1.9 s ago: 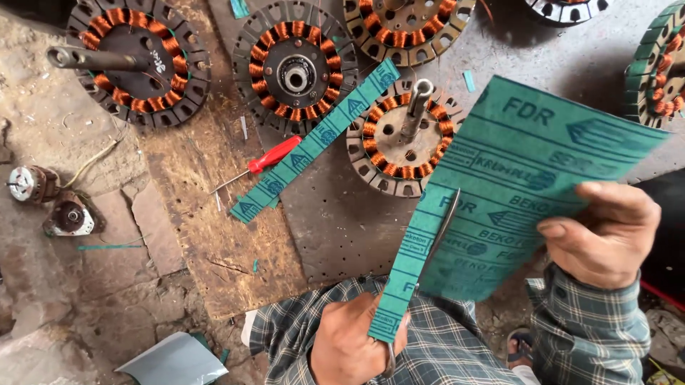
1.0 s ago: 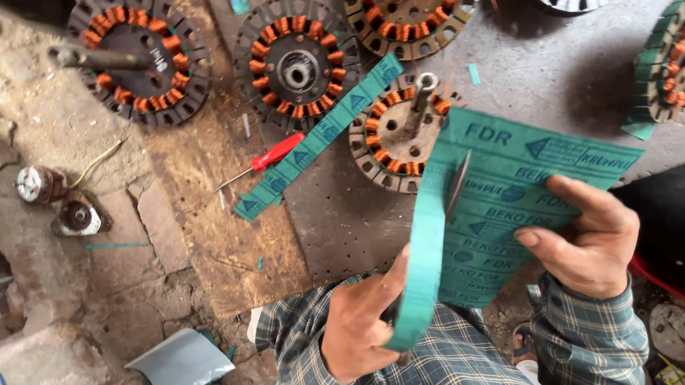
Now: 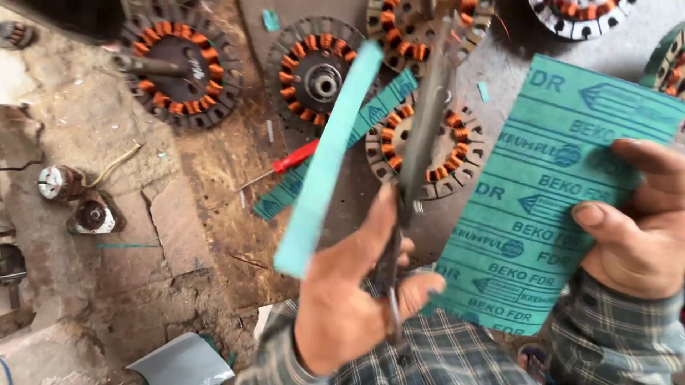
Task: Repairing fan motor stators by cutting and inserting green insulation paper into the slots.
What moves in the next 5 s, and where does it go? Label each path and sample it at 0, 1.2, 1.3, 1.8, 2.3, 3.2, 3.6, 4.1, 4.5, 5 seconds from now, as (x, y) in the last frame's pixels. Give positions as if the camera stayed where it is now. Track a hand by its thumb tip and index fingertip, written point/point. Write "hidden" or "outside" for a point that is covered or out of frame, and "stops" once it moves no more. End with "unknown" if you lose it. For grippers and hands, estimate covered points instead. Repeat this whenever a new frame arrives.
large metal scissors: (408, 209) (434, 290) (432, 288) (429, 284) (437, 275) (463, 267) (454, 264) (454, 256) (478, 215) (455, 203)
green printed insulation sheet: (551, 192) (561, 138) (558, 137) (553, 140) (536, 143) (569, 154) (544, 179) (541, 179) (533, 182) (541, 158)
green printed paper strip: (330, 158) (336, 143) stops
left hand: (439, 289)/(397, 187) (440, 336)/(428, 273) (440, 335)/(427, 273) (425, 321)/(419, 270) (432, 312)/(426, 259) (435, 304)/(435, 262) (444, 304)/(435, 250) (440, 301)/(432, 245) (459, 295)/(440, 220) (449, 275)/(428, 175)
right hand: (572, 206)/(618, 156) (527, 213)/(568, 180) (528, 213)/(568, 180) (523, 212)/(561, 181) (509, 227)/(542, 196) (564, 241)/(602, 193) (531, 233)/(566, 191) (525, 232)/(556, 191) (512, 237)/(540, 199) (521, 212)/(554, 160)

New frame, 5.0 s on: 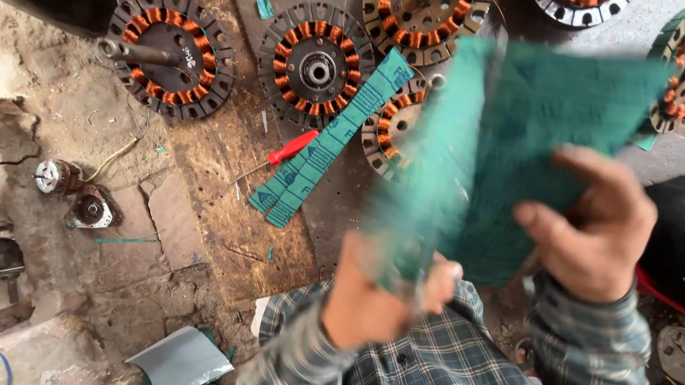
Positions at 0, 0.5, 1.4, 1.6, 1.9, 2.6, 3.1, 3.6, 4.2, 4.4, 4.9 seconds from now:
large metal scissors: (458, 198) (443, 228) (453, 279) (450, 278) (449, 276) (449, 278) (455, 278) (452, 272) (454, 251) (455, 250) (469, 225)
green printed insulation sheet: (546, 155) (535, 171) (571, 134) (565, 131) (560, 131) (533, 141) (561, 142) (531, 159) (515, 169) (522, 169) (519, 173)
green paper strip with plain back: (428, 160) (357, 124) stops
left hand: (451, 270)/(431, 170) (460, 288)/(419, 204) (451, 332)/(440, 261) (448, 329)/(439, 261) (444, 324)/(437, 260) (441, 318)/(433, 255) (434, 315)/(431, 265) (438, 308)/(435, 275) (445, 292)/(438, 270) (445, 293)/(437, 287) (468, 281)/(450, 219)
right hand: (524, 209)/(558, 157) (538, 215)/(568, 182) (519, 211)/(555, 175) (513, 211)/(550, 174) (509, 212)/(545, 175) (483, 235)/(511, 193) (533, 210)/(568, 155) (496, 225)/(527, 183) (484, 233)/(510, 191) (484, 231)/(510, 191) (478, 238)/(500, 199)

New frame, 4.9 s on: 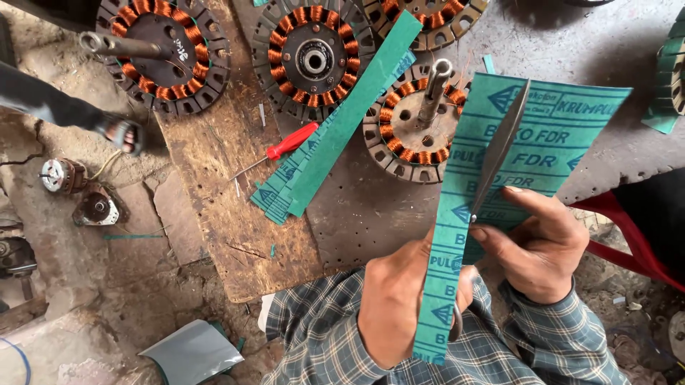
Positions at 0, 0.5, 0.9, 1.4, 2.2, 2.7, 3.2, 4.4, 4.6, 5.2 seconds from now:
large metal scissors: (472, 218) (478, 209) (464, 241) (232, 277) (209, 219) stops
green printed insulation sheet: (527, 160) (589, 103) (570, 120) stops
green paper strip with triangle prints: (278, 176) (278, 176) (278, 176) (278, 176) (299, 171) (445, 189) (588, 45) stops
green printed paper strip: (288, 195) (288, 195) (288, 195) (288, 195) (300, 172) (449, 176) (599, 42) stops
green paper strip with plain back: (352, 113) (352, 113) (352, 113) (352, 113) (352, 123) (443, 194) (611, 27) hidden hidden hidden
long green lettered paper strip: hidden (450, 218) (432, 224) (390, 192) (481, 230) (522, 224) (635, 233) (601, 216) (585, 172) (548, 310)
light metal stator with copper coils: (422, 124) (422, 124) (422, 124) (422, 124) (422, 124) (422, 124) (422, 124) (448, 199) (447, 154) (441, 139)
left hand: (471, 274)/(452, 211) (470, 265)/(464, 258) (458, 319)/(454, 269) (291, 310)/(242, 259) (311, 206)/(269, 177) (386, 331)/(361, 322) (350, 278)/(329, 270) (392, 216)/(378, 182) (382, 175)/(367, 141) (428, 307)/(415, 265)
right hand: (483, 228)/(506, 188) (542, 178)/(584, 146) (578, 236)/(464, 225) (410, 248)/(382, 224) (450, 269)/(449, 243) (470, 300)/(429, 255) (645, 169)/(641, 171) (511, 207)/(529, 194) (514, 156)/(532, 142) (442, 299)/(444, 283)

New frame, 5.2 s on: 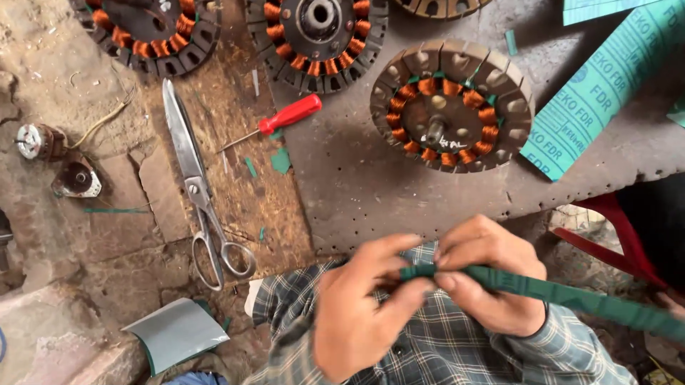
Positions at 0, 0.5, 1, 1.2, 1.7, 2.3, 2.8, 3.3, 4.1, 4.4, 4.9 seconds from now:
large metal scissors: (195, 188) (199, 194) (310, 282) (355, 256) (378, 284) (388, 270) (386, 265) (301, 244) (279, 180) stops
long green lettered paper strip: (551, 292) (555, 233) (544, 262) (547, 299) (521, 222) (526, 217) (515, 217) (553, 237) (665, 142) (527, 275) outside
small green paper piece: hidden hidden hidden hidden hidden hidden hidden (357, 157) hidden hidden (462, 132)
left hand: (424, 286)/(412, 242) (233, 264)/(192, 237) (358, 308)/(332, 283) (403, 288)/(381, 258) (401, 319)/(367, 263) (407, 313)/(381, 259) (399, 308)/(382, 258) (347, 283)/(291, 231) (389, 275)/(393, 261) (460, 244)/(473, 220) (484, 137)/(482, 94)
right hand: (439, 278)/(442, 261) (465, 216)/(466, 200) (430, 244)/(426, 235) (427, 280)/(422, 279) (441, 207)/(440, 192) (431, 195)/(439, 179) (429, 196)/(436, 182) (499, 211)/(498, 210) (554, 206)/(535, 193) (473, 245)/(472, 229) (569, 117)/(564, 106)

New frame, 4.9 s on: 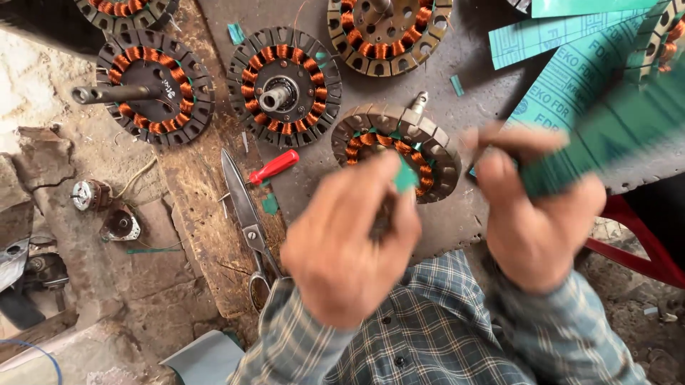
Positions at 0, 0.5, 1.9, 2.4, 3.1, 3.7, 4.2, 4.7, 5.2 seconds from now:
large metal scissors: (253, 235) (253, 235) (253, 235) (253, 235) (253, 235) (282, 287) (377, 310) stops
long green lettered paper strip: (605, 137) (463, 55) (456, 65) (454, 86) (590, 181) (494, 276) (475, 261) stops
small green paper piece: (405, 176) (415, 144) (401, 125) (422, 128) (402, 126) hidden hidden hidden hidden
left hand: (406, 185)/(388, 156) (416, 140)/(410, 130) (389, 130)/(381, 94) (406, 131)/(424, 99) (349, 190)/(326, 157) (301, 338)/(264, 324) (407, 358)/(367, 297) (398, 351)/(369, 297) (403, 358)/(365, 300)
right hand: (480, 160)/(477, 150) (451, 136)/(446, 113) (423, 139)/(444, 121) (433, 143)/(451, 123) (552, 165)/(545, 151) (406, 247)/(406, 231) (394, 237)/(398, 222) (392, 236)/(396, 223) (399, 236)/(401, 221)

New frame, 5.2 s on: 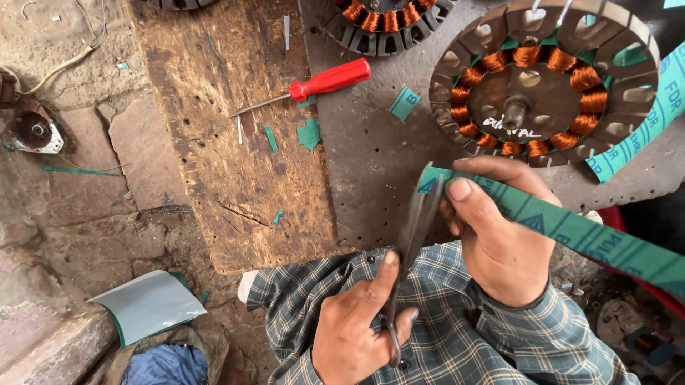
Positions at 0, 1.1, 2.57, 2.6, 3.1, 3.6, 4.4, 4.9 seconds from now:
long green lettered paper strip: (562, 228) (550, 229) (532, 227) (531, 227) (522, 214) (506, 209) (496, 204) (494, 203)

